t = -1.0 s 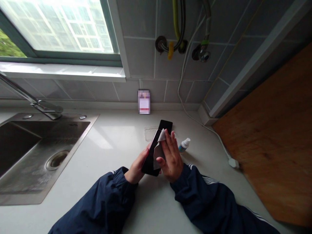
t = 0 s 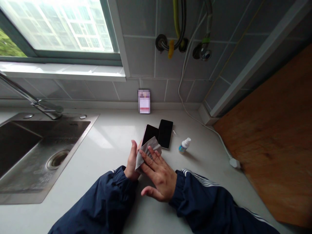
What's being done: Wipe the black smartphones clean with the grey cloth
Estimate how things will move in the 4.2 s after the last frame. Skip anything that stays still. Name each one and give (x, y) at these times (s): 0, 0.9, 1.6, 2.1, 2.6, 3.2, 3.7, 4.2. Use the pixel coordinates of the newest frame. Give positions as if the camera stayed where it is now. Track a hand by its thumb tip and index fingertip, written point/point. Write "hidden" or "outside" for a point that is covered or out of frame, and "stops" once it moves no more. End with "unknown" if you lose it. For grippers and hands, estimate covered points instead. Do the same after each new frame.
black smartphone: (148, 142) (151, 156) (155, 158) (152, 159) (150, 142) (143, 141) (146, 141) (154, 156)
grey cloth: (147, 153) (158, 147) (160, 148) (157, 147) (149, 150) (145, 153) (148, 151) (159, 148)
left hand: (135, 138)/(154, 138) (148, 147)/(159, 144) (153, 150)/(163, 145) (149, 148)/(160, 143) (135, 141)/(153, 142) (127, 139)/(144, 134) (133, 139)/(149, 136) (153, 148)/(161, 138)
right hand: (138, 197)/(137, 159) (151, 173)/(153, 144) (158, 162)/(163, 136) (153, 170)/(155, 142) (142, 190)/(141, 156) (139, 196)/(137, 159) (144, 182)/(146, 150) (156, 162)/(164, 136)

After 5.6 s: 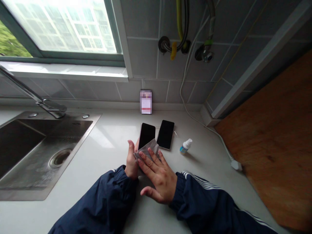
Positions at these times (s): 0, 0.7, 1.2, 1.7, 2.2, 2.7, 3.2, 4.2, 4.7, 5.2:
grey cloth: (147, 153) (147, 154) (151, 156) (156, 172) (157, 175) (156, 175) (155, 174) (157, 173) (160, 174) (160, 174)
left hand: (131, 138)/(147, 133) (133, 137)/(146, 135) (133, 136)/(149, 135) (137, 135)/(148, 138) (144, 135)/(146, 136) (144, 133)/(145, 131) (145, 132)/(142, 126) (144, 135)/(144, 131) (152, 141)/(151, 131) (156, 147)/(150, 130)
right hand: (139, 196)/(138, 160) (146, 172)/(142, 158) (154, 165)/(150, 155) (163, 156)/(155, 166) (163, 157)/(155, 168) (161, 157)/(154, 169) (159, 157)/(153, 169) (157, 155)/(158, 161) (162, 150)/(167, 135) (163, 148)/(168, 134)

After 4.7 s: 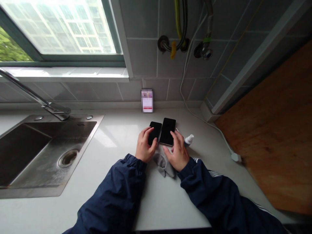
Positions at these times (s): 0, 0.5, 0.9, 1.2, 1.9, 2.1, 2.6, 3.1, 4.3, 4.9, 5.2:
black smartphone: (154, 133) (154, 134) (154, 133) (155, 133) (158, 129) stops
black smartphone: (167, 131) (167, 131) (167, 132) (168, 131) (158, 132) (151, 140) (150, 140) (151, 141) (158, 146) stops
small white spray bottle: (188, 141) (188, 141) (188, 141) (188, 141) (188, 141) (188, 141) (188, 141) (188, 142) (177, 148) stops
left hand: (156, 138)/(154, 129) (159, 143)/(153, 127) (159, 143)/(153, 127) (159, 144)/(154, 127) (140, 129)/(152, 125) (140, 131)/(162, 134) (139, 132)/(159, 135) (140, 132)/(159, 135) (151, 137)/(168, 146) (153, 137)/(170, 147) (153, 137)/(169, 144)
right hand: (165, 146)/(170, 132) (166, 144)/(170, 131) (166, 140)/(164, 140) (167, 139)/(165, 139) (164, 147)/(160, 148) (160, 152)/(155, 155) (183, 147)/(180, 150) (178, 140)/(185, 131) (172, 150)/(171, 135) stops

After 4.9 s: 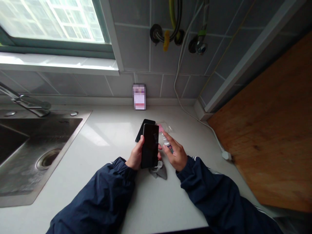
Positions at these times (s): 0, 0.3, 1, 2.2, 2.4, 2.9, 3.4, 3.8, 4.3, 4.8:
black smartphone: (150, 146) (150, 146) (150, 146) (144, 142) (143, 140) (137, 137) (141, 140) stops
grey cloth: (159, 170) (159, 170) (159, 170) (159, 170) (159, 170) (153, 168) (150, 168) (150, 169) (151, 169) (153, 171)
small white spray bottle: (169, 146) (167, 147) (166, 147) (178, 138) (179, 138) (175, 139) stops
left hand: (144, 135)/(162, 146) (144, 136)/(161, 142) (146, 136)/(161, 142) (135, 132)/(153, 132) (132, 132)/(150, 133) (119, 131)/(145, 131) (124, 131)/(150, 134) stops
right hand: (165, 146)/(162, 132) (163, 148)/(162, 132) (161, 148)/(158, 140) (170, 138)/(173, 131) (170, 138)/(176, 127) (158, 160)/(158, 164) (149, 171)/(151, 167) (147, 171)/(150, 167) (148, 170)/(150, 168) (150, 166)/(151, 167)

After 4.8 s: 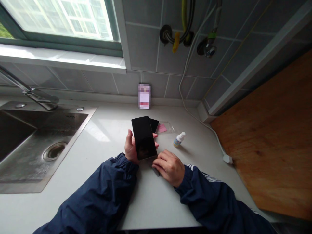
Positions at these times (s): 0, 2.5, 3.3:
black smartphone: (144, 138) (154, 150) (151, 137)
grey cloth: (156, 169) (147, 144) (150, 146)
left hand: (130, 129)/(156, 135) (140, 134)/(155, 135) (135, 133)/(160, 137)
right hand: (153, 164)/(153, 166) (156, 137)/(151, 127) (145, 189)/(142, 158)

